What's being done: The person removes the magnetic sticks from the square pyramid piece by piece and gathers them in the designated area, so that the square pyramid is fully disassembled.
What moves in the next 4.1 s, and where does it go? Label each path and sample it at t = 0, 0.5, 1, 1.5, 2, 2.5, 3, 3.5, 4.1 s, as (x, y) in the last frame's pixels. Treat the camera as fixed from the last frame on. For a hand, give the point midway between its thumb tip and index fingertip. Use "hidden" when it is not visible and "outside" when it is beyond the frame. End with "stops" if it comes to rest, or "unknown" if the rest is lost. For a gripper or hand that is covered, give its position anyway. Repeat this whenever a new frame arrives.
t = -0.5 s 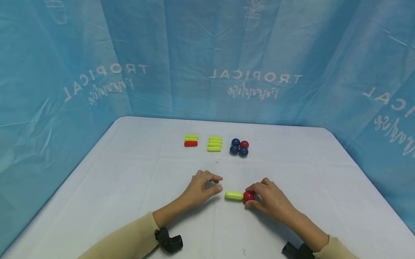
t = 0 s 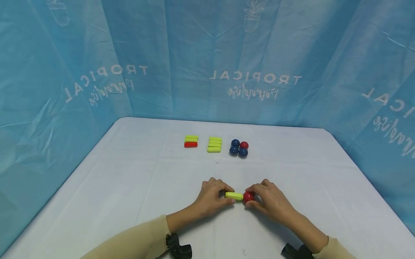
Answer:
yellow-green magnetic stick: (234, 196) (220, 186) (191, 150) stops
red magnetic ball: (248, 197) (249, 198) (249, 197) (249, 197) (249, 197) (249, 197) (249, 198) (249, 197) (257, 160)
left hand: (230, 196) (217, 185) (187, 150) (187, 148) (191, 158) (189, 156) (196, 178) (203, 215) (203, 217)
right hand: (241, 198) (242, 198) (241, 198) (242, 198) (242, 198) (242, 198) (241, 198) (241, 198) (252, 160)

